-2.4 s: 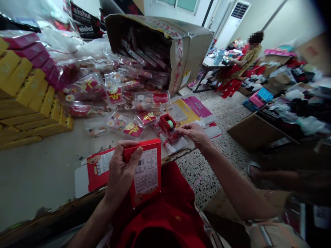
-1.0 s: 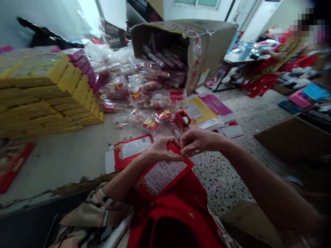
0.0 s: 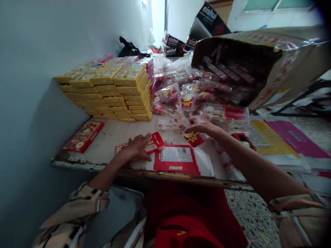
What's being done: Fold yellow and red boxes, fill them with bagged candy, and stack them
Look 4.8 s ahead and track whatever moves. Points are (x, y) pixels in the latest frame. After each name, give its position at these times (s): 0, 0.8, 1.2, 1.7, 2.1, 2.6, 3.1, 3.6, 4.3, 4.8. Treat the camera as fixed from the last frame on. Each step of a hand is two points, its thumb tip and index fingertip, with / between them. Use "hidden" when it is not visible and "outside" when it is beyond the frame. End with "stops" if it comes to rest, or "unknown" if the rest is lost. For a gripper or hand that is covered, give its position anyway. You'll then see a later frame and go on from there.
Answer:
red candy box: (144, 146) (174, 137) (182, 136) (192, 166) (204, 198) (203, 209) (204, 210) (207, 208) (210, 208) (213, 201)
clear bag of candy: hidden (230, 112) (241, 129) hidden hidden hidden hidden hidden hidden hidden
left hand: (150, 159)/(148, 133) (185, 152)/(171, 122) (187, 151)/(182, 120) unknown

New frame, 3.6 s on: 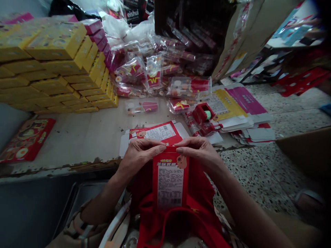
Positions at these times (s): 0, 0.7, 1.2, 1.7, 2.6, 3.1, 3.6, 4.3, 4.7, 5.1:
red candy box: (170, 179) (173, 178) (176, 173) (182, 177) (197, 184) (5, 142) (17, 136) stops
red candy box: (157, 133) (157, 133) (157, 133) (157, 133) (157, 133) (157, 133) (157, 133) (157, 135) (159, 188) (155, 191)
left hand: (166, 147)/(166, 146) (173, 147)/(169, 153) (181, 142)/(177, 147) (194, 143)/(188, 149) (195, 189)/(191, 161) outside unknown
right hand: (177, 149)/(176, 147) (223, 123)/(221, 116) (217, 121)/(219, 125) (219, 134)/(224, 138) (195, 164)/(187, 156) unknown

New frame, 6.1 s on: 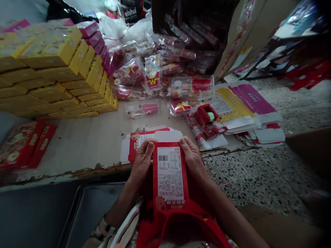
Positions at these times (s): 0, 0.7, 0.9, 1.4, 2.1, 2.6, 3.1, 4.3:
red candy box: (170, 175) (167, 171) (167, 171) (170, 178) (174, 161) (183, 167) (183, 176) (91, 143)
clear bag of candy: (142, 109) (142, 109) (142, 109) (142, 109) (142, 109) (142, 109) (142, 109) (136, 112)
left hand: (154, 143)/(156, 145) (160, 143)/(160, 144) (161, 141)/(160, 142) (167, 155)/(165, 151) (173, 135)/(169, 134) (203, 139)/(196, 139) (219, 157)/(209, 151) (78, 148)/(76, 142)
right hand: (180, 140)/(175, 146) (171, 145)/(170, 145) (169, 143)/(170, 143) (182, 163)/(178, 153) (224, 126)/(225, 130) (223, 137)/(227, 142) (216, 156)/(225, 164) (143, 113)/(138, 107)

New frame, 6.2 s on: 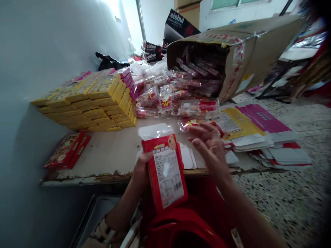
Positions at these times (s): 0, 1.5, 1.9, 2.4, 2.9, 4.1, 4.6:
red candy box: hidden (176, 192) (178, 195) (183, 193) (189, 191) (198, 201) (83, 154)
right hand: (190, 141)/(196, 125) (179, 164)/(179, 163) (187, 181)/(182, 167) (230, 140)/(232, 136) (229, 143)/(232, 147) (215, 175)/(213, 168) unknown

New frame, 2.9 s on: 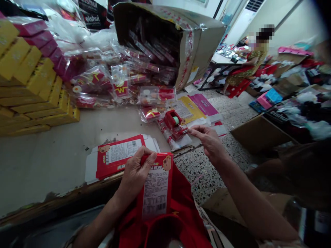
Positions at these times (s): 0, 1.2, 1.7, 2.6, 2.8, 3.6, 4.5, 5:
red candy box: (156, 187) (165, 191) outside outside stops
red candy box: (120, 154) (120, 154) (120, 154) (120, 154) (123, 153) (147, 189) (154, 165) (149, 183)
left hand: (157, 154)/(153, 162) (183, 171)/(172, 161) outside (128, 153)/(123, 141) (123, 150)/(120, 139) (147, 178)/(149, 176) (138, 153)/(137, 148) (134, 150)/(137, 153)
right hand: (187, 130)/(189, 132) (178, 162)/(176, 155) unknown

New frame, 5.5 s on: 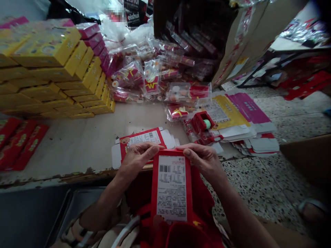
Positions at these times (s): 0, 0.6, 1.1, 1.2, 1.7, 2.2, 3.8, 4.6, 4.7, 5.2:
red candy box: (172, 187) (176, 181) (175, 163) (178, 166) (197, 187) (187, 212) (76, 133) (89, 158) (96, 157) (116, 151)
clear bag of candy: (152, 77) (152, 77) (152, 77) (152, 77) (152, 77) (152, 77) (150, 79) (120, 79) (132, 78) (150, 108)
left hand: (162, 148)/(162, 151) (168, 163)/(163, 150) (169, 138)/(162, 138) (173, 143)/(167, 142) (187, 146)/(179, 147) (209, 152)/(195, 156) (98, 140)/(87, 125) (123, 160)/(95, 119) (132, 156)/(90, 121) (141, 148)/(107, 112)
right hand: (181, 151)/(176, 151) (179, 158)/(177, 149) (213, 130)/(213, 135) (211, 131)/(212, 136) (220, 146)/(218, 151) (227, 160)/(230, 165) (137, 79)/(143, 80) (100, 103)/(122, 89) (107, 123)/(139, 111) (157, 125)/(161, 100)

